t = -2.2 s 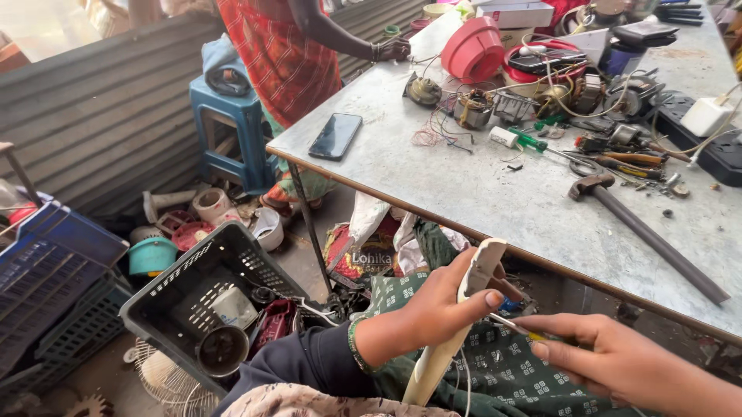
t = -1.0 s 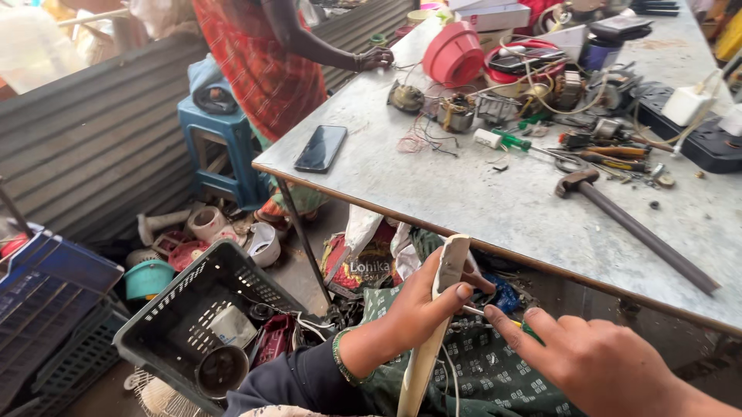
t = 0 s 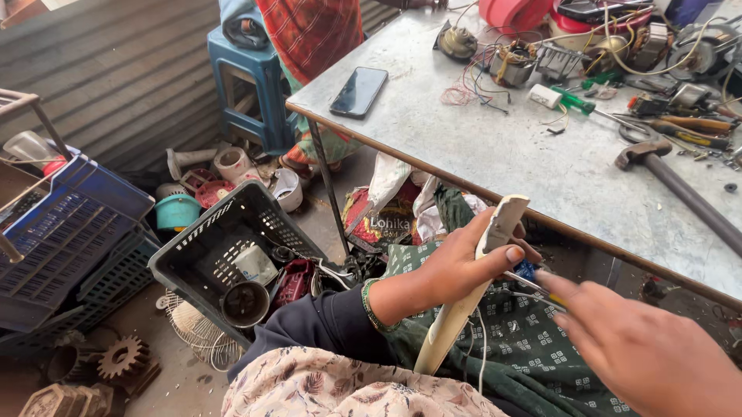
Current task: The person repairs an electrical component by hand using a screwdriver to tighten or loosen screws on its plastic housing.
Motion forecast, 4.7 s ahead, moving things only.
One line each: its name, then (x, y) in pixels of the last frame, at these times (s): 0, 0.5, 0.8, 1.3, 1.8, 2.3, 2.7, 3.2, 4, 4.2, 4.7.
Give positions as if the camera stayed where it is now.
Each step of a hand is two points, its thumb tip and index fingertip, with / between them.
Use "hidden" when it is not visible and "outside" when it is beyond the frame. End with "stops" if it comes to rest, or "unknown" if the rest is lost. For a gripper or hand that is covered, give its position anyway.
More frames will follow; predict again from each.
long cream plastic housing with wires: (468, 287) (470, 284) (472, 285) (467, 283) (472, 286) (453, 271) (461, 275) (466, 276) (473, 278) (473, 277) (465, 273)
green screwdriver with yellow collar: (566, 305) (578, 301) (576, 307) (566, 294) (545, 295) (580, 200) (594, 184) stops
left hand: (517, 251)/(519, 229) (526, 259)/(522, 234) (520, 258)/(524, 233) (510, 262)/(512, 229) (515, 275)/(517, 234) (481, 222)/(493, 212) (491, 233)/(502, 217) (502, 258)/(511, 220) (506, 269)/(505, 214) (507, 266)/(512, 218) (493, 243)/(502, 223)
right hand: (584, 330)/(557, 281) (580, 333)/(553, 285) (568, 324)/(567, 281) (588, 314)/(564, 282) (562, 317)/(546, 285) (562, 210)/(565, 193) (480, 261)/(484, 253) (485, 271)/(488, 264) (496, 284)/(496, 271) stops

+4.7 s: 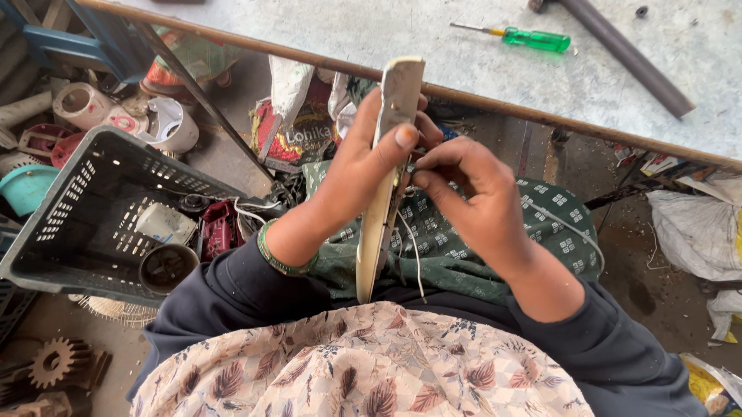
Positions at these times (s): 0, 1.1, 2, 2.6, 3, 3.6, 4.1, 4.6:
long cream plastic housing with wires: (385, 180) (369, 170) (383, 167) (368, 165) (369, 167) (367, 154) (333, 178) (343, 177)
green screwdriver with yellow collar: (511, 36) (511, 36) (511, 36) (511, 36) (511, 36) (511, 36) (552, 59) (400, 221)
small silver metal plate: hidden hidden hidden hidden hidden hidden (337, 207) (362, 210)
left hand: (409, 132)/(417, 103) (381, 113)/(400, 92) (419, 157)/(412, 99) (401, 141)/(393, 88) (394, 153)/(388, 93) (385, 155)/(375, 119) (290, 130)/(332, 102) (311, 120)/(345, 103)
right hand: (421, 176)/(425, 163) (536, 86)/(540, 64) (394, 215)/(408, 157) (408, 217)/(422, 157) (390, 224)/(388, 207) (504, 81)/(504, 60) (556, 79)/(558, 76) (375, 222)/(374, 204)

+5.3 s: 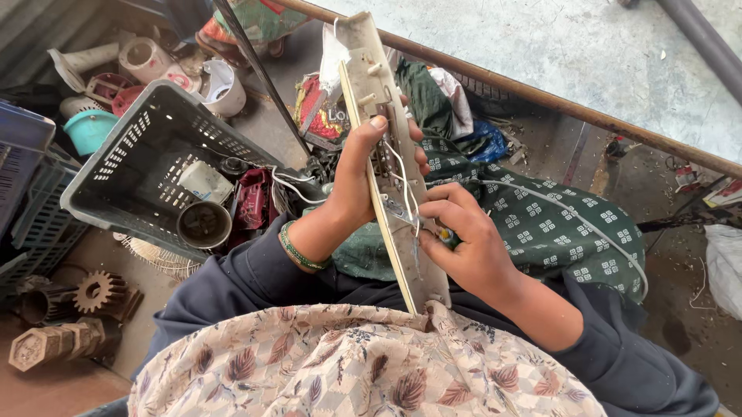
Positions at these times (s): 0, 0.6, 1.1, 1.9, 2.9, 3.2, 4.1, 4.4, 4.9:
long cream plastic housing with wires: (391, 164) (367, 161) (340, 142) (381, 170) (378, 163) (384, 169) (404, 183) (405, 183) (412, 183)
green screwdriver with yellow collar: (448, 236) (504, 215) (560, 194) (612, 7) (531, 202) (458, 274) (466, 253) (468, 251) (476, 251)
small silver metal plate: (400, 213) (440, 294) (515, 159) outside hidden hidden hidden hidden hidden
left hand: (378, 121)/(405, 99) (318, 87)/(365, 97) (309, 104)/(332, 71) (380, 126)/(389, 113) (369, 146)/(401, 112) (367, 142)/(410, 117) (410, 152)/(434, 121) (412, 153)/(434, 122) (426, 160)/(441, 126)
right hand: (421, 237)/(422, 214) (443, 310)/(458, 306) (509, 182)/(516, 157) (572, 6)/(580, 8) (522, 203)/(519, 184) (457, 304)/(437, 265) (460, 268)/(439, 229) (465, 265)/(442, 228) (472, 263)/(448, 230)

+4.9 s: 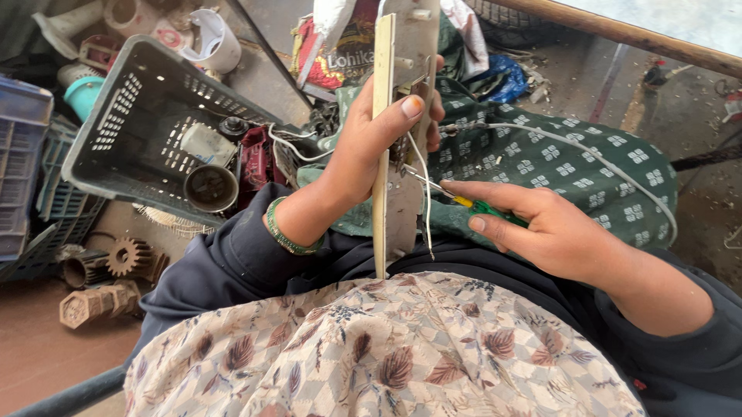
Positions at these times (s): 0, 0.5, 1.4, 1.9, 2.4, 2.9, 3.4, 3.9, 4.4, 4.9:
long cream plastic housing with wires: (402, 133) (411, 126) (414, 130) (415, 129) (409, 128) (417, 130) (420, 127) (418, 129) (425, 133) (413, 129)
green screwdriver with yellow collar: (477, 206) (466, 196) (490, 203) (492, 202) (473, 194) (482, 207) (495, 206) (493, 205) (486, 213) (477, 201)
left hand: (413, 103)/(434, 62) (442, 110)/(441, 73) (444, 111)/(445, 87) (448, 113)/(447, 85) (444, 102)/(438, 77) (451, 110)/(444, 77) (455, 118)/(450, 74) (450, 120)/(447, 73) (462, 134)/(452, 81) (449, 110)/(439, 79)
right hand: (475, 220)/(448, 184) (476, 233)/(449, 187) (482, 213)/(458, 179) (487, 215)/(461, 179) (477, 219)/(444, 178) (485, 206)/(455, 172) (495, 222)/(467, 195) (491, 219)/(466, 193) (489, 210)/(463, 225) (475, 216)/(470, 178)

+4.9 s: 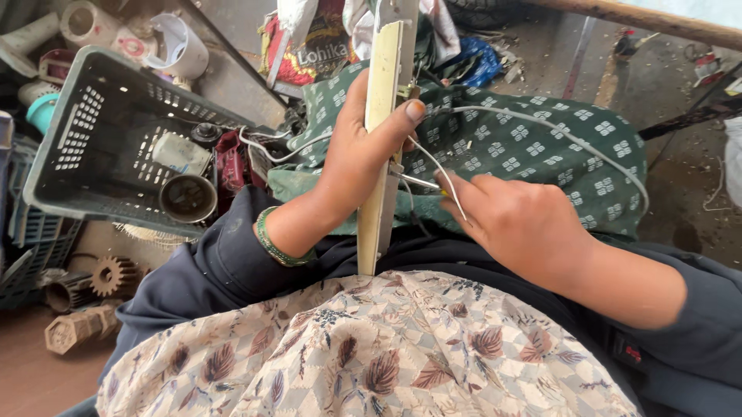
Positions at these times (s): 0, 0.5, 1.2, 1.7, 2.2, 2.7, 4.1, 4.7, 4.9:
green screwdriver with yellow collar: (457, 197) (462, 197) (458, 188) (468, 182) (461, 196) (461, 203) (464, 197) (478, 209) (474, 212)
left hand: (418, 108)/(406, 76) (429, 126)/(405, 63) (410, 107)/(399, 80) (410, 108)/(399, 73) (397, 105)/(388, 64) (395, 107)/(392, 67) (396, 108)/(397, 65) (399, 153)/(424, 83) (395, 154)/(424, 89)
right hand: (456, 212)/(448, 174) (471, 226)/(434, 183) (472, 207)/(434, 174) (476, 211)/(446, 179) (463, 213)/(461, 181) (463, 213)/(449, 183) (465, 211)/(445, 179) (480, 217)/(452, 192) (475, 220)/(443, 199)

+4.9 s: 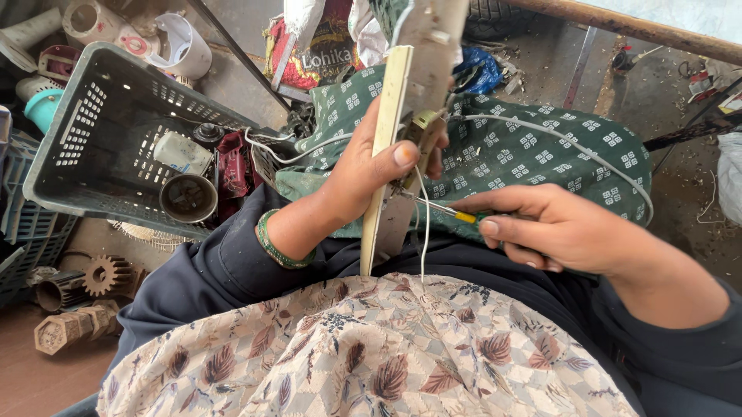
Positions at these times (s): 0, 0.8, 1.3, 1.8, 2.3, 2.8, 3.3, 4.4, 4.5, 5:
long cream plastic housing with wires: (407, 134) (391, 131) (390, 132) (388, 131) (389, 132) (389, 133) (392, 136) (382, 133) (384, 127) (381, 124)
green screwdriver with yellow collar: (480, 220) (483, 198) (477, 197) (465, 215) (477, 216) (472, 215) (472, 214) (479, 191) (472, 193) (444, 190)
left hand: (410, 158)/(436, 95) (420, 129)/(412, 82) (417, 121)/(408, 80) (411, 124)/(404, 77) (409, 124)/(403, 80) (408, 125)/(402, 78) (416, 127)/(405, 74) (404, 118)/(399, 79) (404, 117)/(401, 79) (391, 109)/(398, 80)
right hand: (482, 227)/(449, 206) (475, 214)/(448, 183) (475, 216)/(452, 184) (467, 232)/(447, 191) (474, 233)/(459, 198) (471, 230)/(458, 200) (470, 227)/(458, 199) (480, 210)/(454, 179) (479, 203)/(457, 176) (415, 200)/(424, 177)

